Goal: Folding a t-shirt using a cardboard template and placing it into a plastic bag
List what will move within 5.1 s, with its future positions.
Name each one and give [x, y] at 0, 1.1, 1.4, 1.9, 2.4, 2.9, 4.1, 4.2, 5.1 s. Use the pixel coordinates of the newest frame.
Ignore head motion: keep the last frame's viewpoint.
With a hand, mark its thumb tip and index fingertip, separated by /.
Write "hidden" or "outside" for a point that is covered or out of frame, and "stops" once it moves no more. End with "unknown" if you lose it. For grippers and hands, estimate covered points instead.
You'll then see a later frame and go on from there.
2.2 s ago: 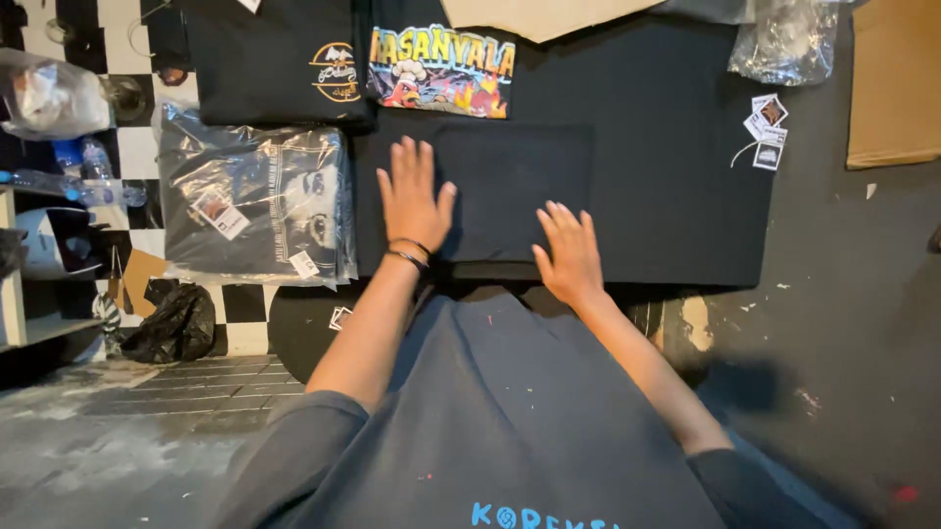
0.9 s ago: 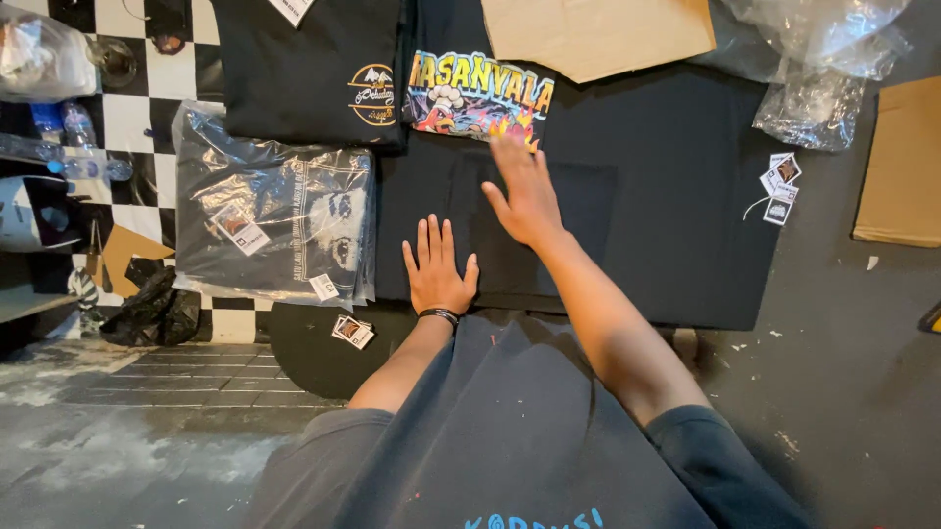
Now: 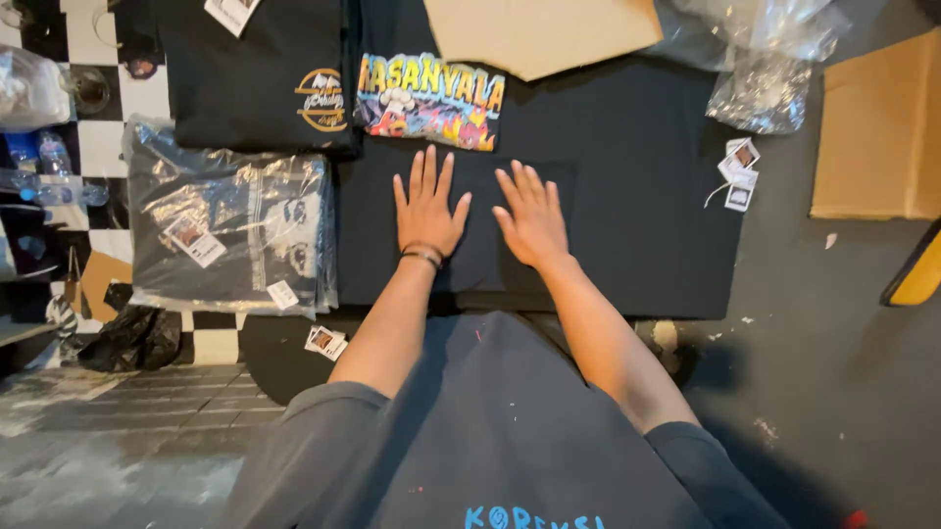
black t-shirt with white face print: [493, 228] [493, 228] [493, 228] [493, 228] [493, 228] [500, 226] [662, 167] [610, 183] [573, 215]
left hand: [468, 197]/[450, 156] [484, 275]/[481, 232] [441, 264]/[424, 220] [440, 248]/[419, 206] [440, 260]/[411, 208] [499, 221]/[480, 174] [552, 190]/[557, 146] [520, 226]/[506, 180] [500, 228]/[491, 214]
right hand: [496, 211]/[500, 171] [503, 274]/[513, 238] [555, 274]/[581, 242] [560, 263]/[592, 236] [552, 276]/[574, 244] [543, 249]/[558, 235] [673, 266]/[661, 255] [616, 279]/[616, 264] [608, 275]/[625, 269]

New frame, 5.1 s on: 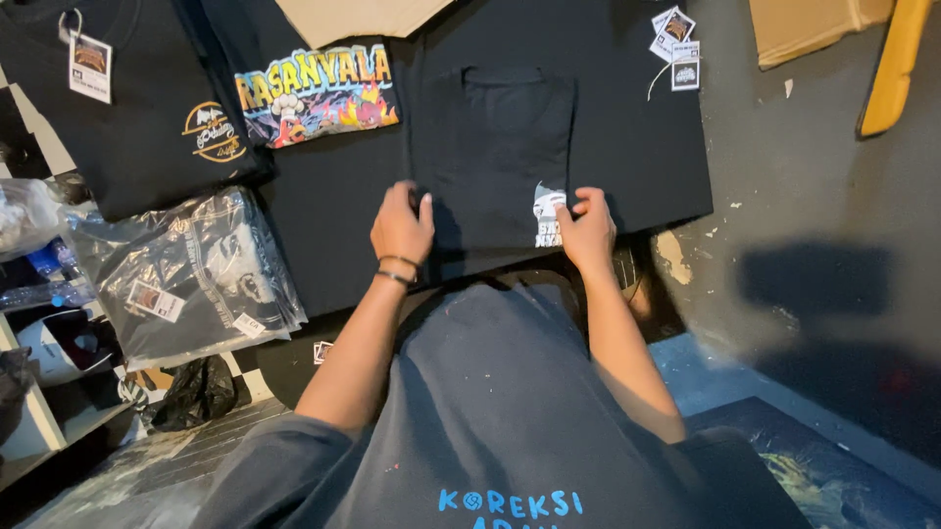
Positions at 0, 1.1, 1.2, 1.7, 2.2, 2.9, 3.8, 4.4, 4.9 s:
black t-shirt with white face print: [497, 162] [506, 151] [506, 151] [507, 157] [510, 151] [293, 37] [288, 30] [292, 20] [278, 115]
cardboard folding template: [360, 16] [360, 16] [360, 16] [360, 16] [360, 16] [360, 16] [360, 16] [360, 16] outside
left hand: [426, 199]/[414, 188] [479, 93]/[464, 53] [479, 93]/[456, 48] [461, 146]/[422, 137] [459, 148]/[437, 139] [227, 47]/[197, 34] [253, 100]/[198, 52] [236, 62]/[194, 27] [258, 112]/[208, 81]
right hand: [561, 210]/[578, 198] [542, 93]/[550, 57] [539, 97]/[551, 51] [533, 152]/[555, 146] [551, 141]/[565, 119] [358, 25]/outside [376, 73]/[383, 72] outside [435, 13]/[440, 15]

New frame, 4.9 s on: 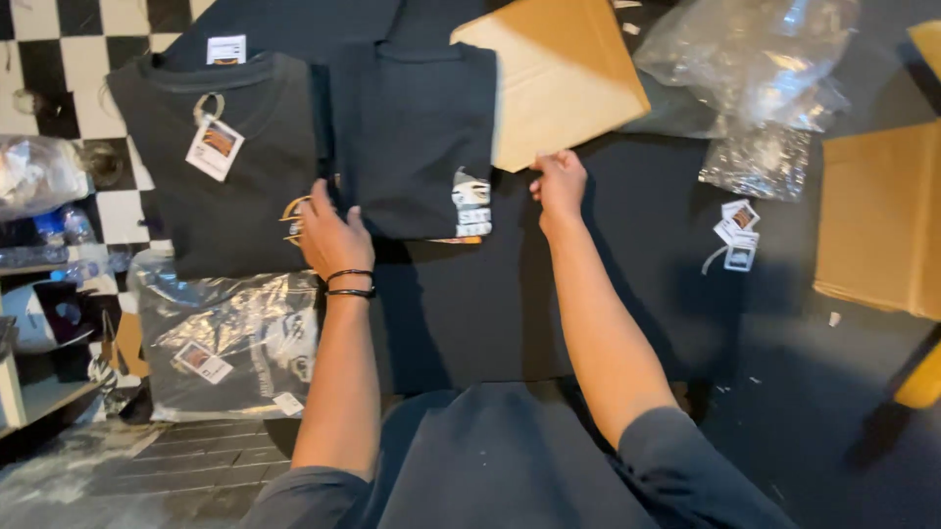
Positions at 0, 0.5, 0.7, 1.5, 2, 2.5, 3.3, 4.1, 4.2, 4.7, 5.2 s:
cardboard folding template: [556, 76] [613, 157] [588, 215] [420, 126] [402, 119] stops
clear plastic bag with plain black shirt: [669, 91] [669, 91] [669, 91] [669, 91] [669, 91] [643, 95] [570, 297] [571, 310] [567, 303] [578, 310] [577, 300]
left hand: [355, 210]/[320, 179] [445, 239]/[419, 195] [497, 277]/[494, 266] [423, 263]/[401, 246] [493, 271]/[461, 250] [499, 268]/[467, 248] [476, 295]/[466, 271] [496, 334]/[475, 298] [498, 329]/[491, 310] [524, 324]/[504, 312] [514, 307]/[500, 291]
right hand: [540, 155]/[543, 155] [666, 194]/[663, 188] [642, 257]/[638, 251] [550, 278]/[546, 266] [628, 181]/[626, 172] [658, 154]/[658, 165] [583, 350]/[577, 356] [616, 336]/[649, 315] [618, 332]/[632, 321] [634, 321]/[639, 310] [617, 325]/[618, 313]

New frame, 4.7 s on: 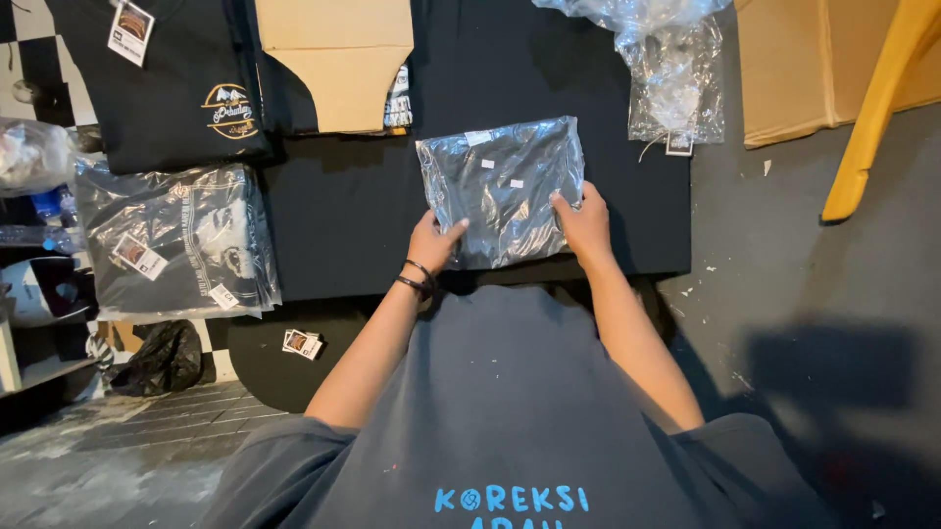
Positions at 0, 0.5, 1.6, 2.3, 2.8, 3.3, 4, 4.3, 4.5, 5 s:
clear plastic bag with plain black shirt: [503, 191] [496, 175] [502, 185] [477, 163] [475, 172] [484, 179] [469, 202] [465, 202] [476, 187] [473, 178]
left hand: [464, 227]/[448, 222] [437, 190]/[425, 178] [438, 205]/[431, 190] [424, 200]/[388, 193] [442, 211]/[429, 182] [433, 194]/[424, 169] [406, 171]/[410, 168] [403, 193]/[396, 194] [416, 172]/[371, 150] [450, 230]/[420, 184]
right hand: [562, 200]/[570, 193] [554, 216]/[556, 208] [586, 195]/[592, 192] [558, 190]/[567, 188] [498, 214]/[509, 209] [540, 208]/[538, 207] [536, 178]/[542, 154] [530, 221]/[542, 189] [543, 226]/[557, 206] [513, 229]/[522, 226]

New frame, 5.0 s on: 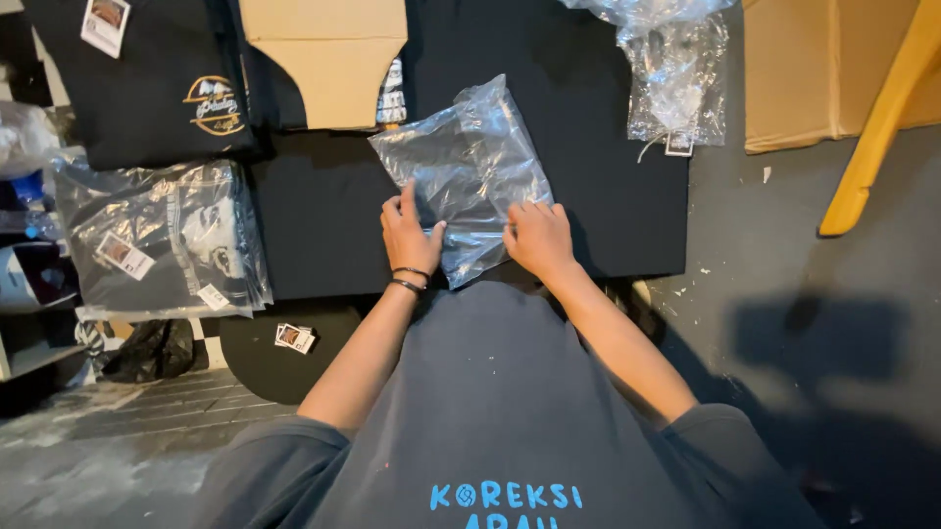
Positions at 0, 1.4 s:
left hand: [442, 228]/[411, 182] [381, 193]/[368, 181]
right hand: [506, 229]/[515, 226] [564, 175]/[566, 164]

